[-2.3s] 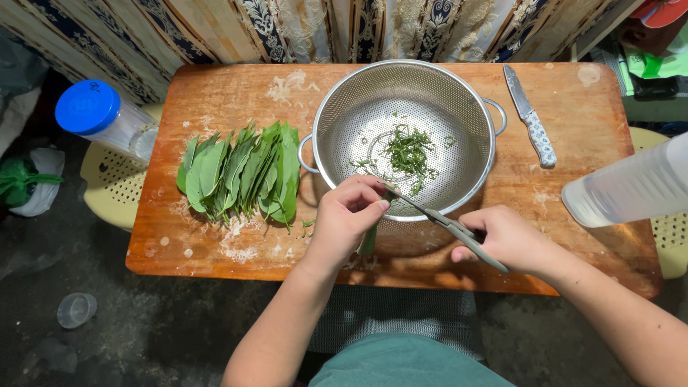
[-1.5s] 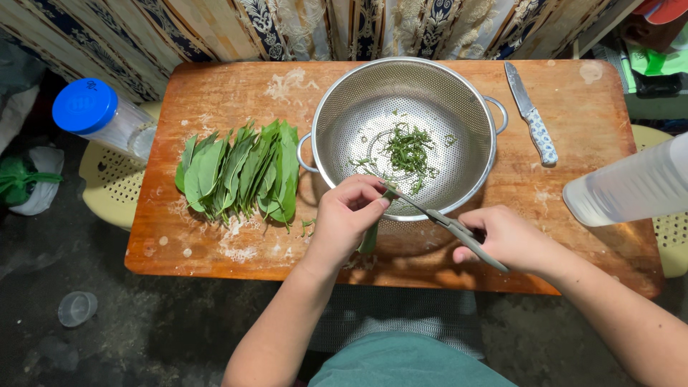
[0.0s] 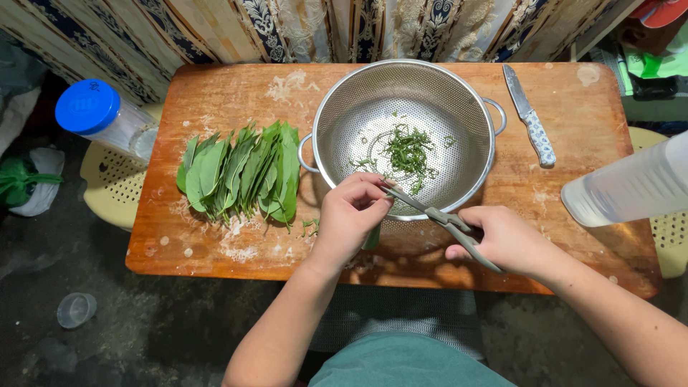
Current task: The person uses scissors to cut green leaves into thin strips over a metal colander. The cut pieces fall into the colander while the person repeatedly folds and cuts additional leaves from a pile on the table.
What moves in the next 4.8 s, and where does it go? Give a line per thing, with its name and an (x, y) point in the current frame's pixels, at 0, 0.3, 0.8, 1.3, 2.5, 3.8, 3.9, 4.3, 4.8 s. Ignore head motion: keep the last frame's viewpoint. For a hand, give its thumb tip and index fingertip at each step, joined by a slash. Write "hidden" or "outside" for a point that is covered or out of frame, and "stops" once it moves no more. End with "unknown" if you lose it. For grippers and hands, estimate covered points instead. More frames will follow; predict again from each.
gray-handled scissors: (441, 218) (443, 219) (440, 218) (440, 219) (445, 177) (485, 167) (485, 168) (480, 173) (478, 185)
rolled green leaf: (376, 224) (378, 224) (377, 224) (380, 225) hidden (423, 224) (424, 224) (425, 234) (424, 239)
left hand: (389, 202)/(388, 204) (390, 204)/(390, 205) (389, 204)/(391, 205) (391, 205)/(394, 204) (422, 230)/(418, 227) (392, 239)/(401, 232) (393, 240)/(404, 232) (403, 247)/(416, 233) (403, 245)/(407, 237)
right hand: (443, 259)/(472, 240) (445, 263)/(466, 234) (443, 258)/(474, 240) (442, 261)/(462, 235) (432, 228)/(430, 222) (452, 219)/(448, 217) (452, 219)/(449, 218) (451, 224)/(448, 225) (444, 234)/(446, 237)

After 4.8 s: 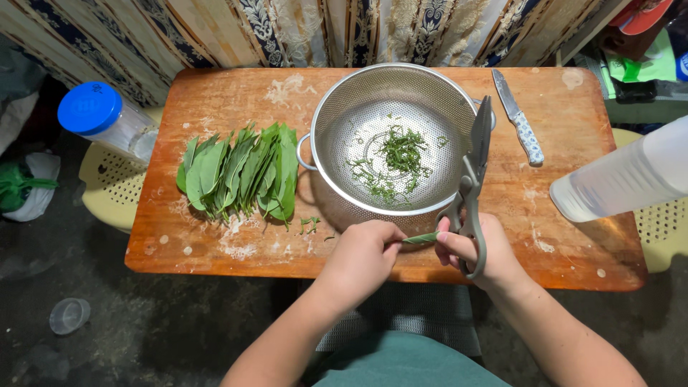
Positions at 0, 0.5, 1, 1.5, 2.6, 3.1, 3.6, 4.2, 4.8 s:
gray-handled scissors: (471, 186) (458, 180) (427, 239) (426, 227) (424, 222) (424, 222) (427, 225) stops
rolled green leaf: (420, 239) (421, 231) (363, 187) (376, 191) (377, 192) (377, 192) (380, 193) stops
left hand: (400, 245)/(404, 237) (411, 240)/(414, 239) (354, 195)/(359, 194) (371, 197)/(375, 196) (373, 196)/(376, 201) (374, 195)/(378, 199) (375, 196)/(381, 197) (379, 198)/(383, 199) (382, 198)/(385, 202)
right hand: (439, 234)/(441, 237) (432, 229)/(434, 232) (426, 272)/(428, 254) (436, 264)/(447, 261) (434, 257)/(452, 260) (433, 258)/(449, 257) (433, 264)/(447, 253) (434, 266)/(449, 254) (431, 270)/(446, 253)

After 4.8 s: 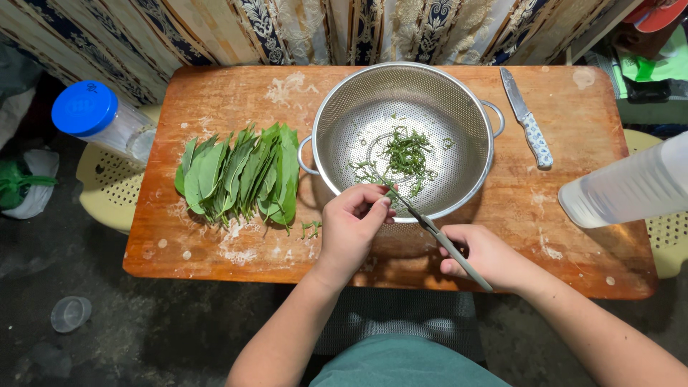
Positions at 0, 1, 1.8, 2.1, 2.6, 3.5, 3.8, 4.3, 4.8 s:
gray-handled scissors: (433, 229) (432, 226) (434, 230) (433, 227) (433, 226) (436, 229) (436, 227) (481, 187) (491, 184)
rolled green leaf: (389, 196) (393, 197) (395, 198) (393, 197) (393, 198) (400, 202) (402, 201) (441, 232) (444, 232)
left hand: (386, 200)/(389, 204) (389, 200)/(392, 204) (391, 201)/(394, 205) (392, 201)/(395, 204) (393, 201)/(397, 205) (397, 205)/(401, 205) (400, 205)/(401, 209) (432, 242)/(435, 226) (435, 241)/(436, 231)
right hand: (436, 274)/(451, 255) (437, 267)/(457, 264) (438, 276)/(452, 258) (437, 267)/(457, 262) (437, 267)/(458, 262) (438, 273)/(453, 255) (441, 268)/(462, 261) (450, 234)/(445, 225) (455, 231)/(456, 232)

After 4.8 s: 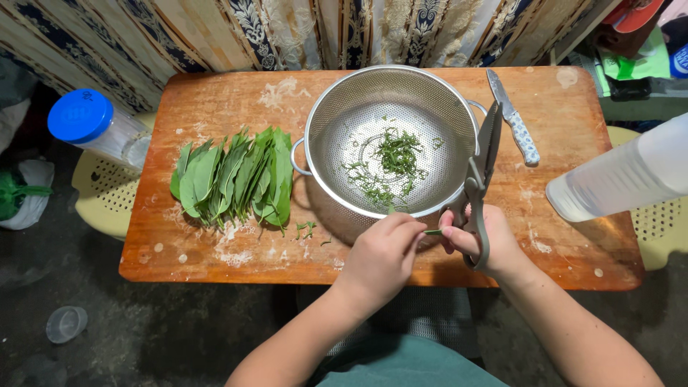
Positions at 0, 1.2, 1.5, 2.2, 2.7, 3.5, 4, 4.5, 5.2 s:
gray-handled scissors: (476, 183) (455, 189) (457, 184) (426, 229) (428, 235) (429, 235) (432, 232) (427, 233) (424, 232)
rolled green leaf: (432, 231) (417, 241) (416, 237) (368, 196) (374, 200) stops
left hand: (422, 240)/(423, 229) (400, 243)/(399, 237) (404, 239)/(406, 240) (358, 204)/(372, 197) (365, 208)/(372, 211) stops
right hand: (443, 230)/(445, 231) (430, 238)/(435, 238) (430, 233)/(437, 235) (429, 269)/(432, 257) (431, 274)/(438, 265) (429, 271)/(433, 255) (431, 273)/(439, 250) (429, 272)/(446, 257) (425, 266)/(443, 260)

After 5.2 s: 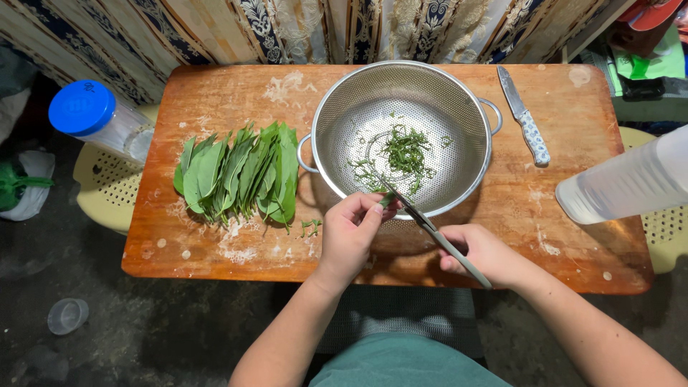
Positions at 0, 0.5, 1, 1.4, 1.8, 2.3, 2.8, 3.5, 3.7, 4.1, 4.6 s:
left hand: (379, 205)/(384, 213) (380, 205)/(385, 211) (379, 204)/(385, 208) (380, 204)/(387, 206) (382, 202)/(388, 206) (385, 203)/(392, 206) stops

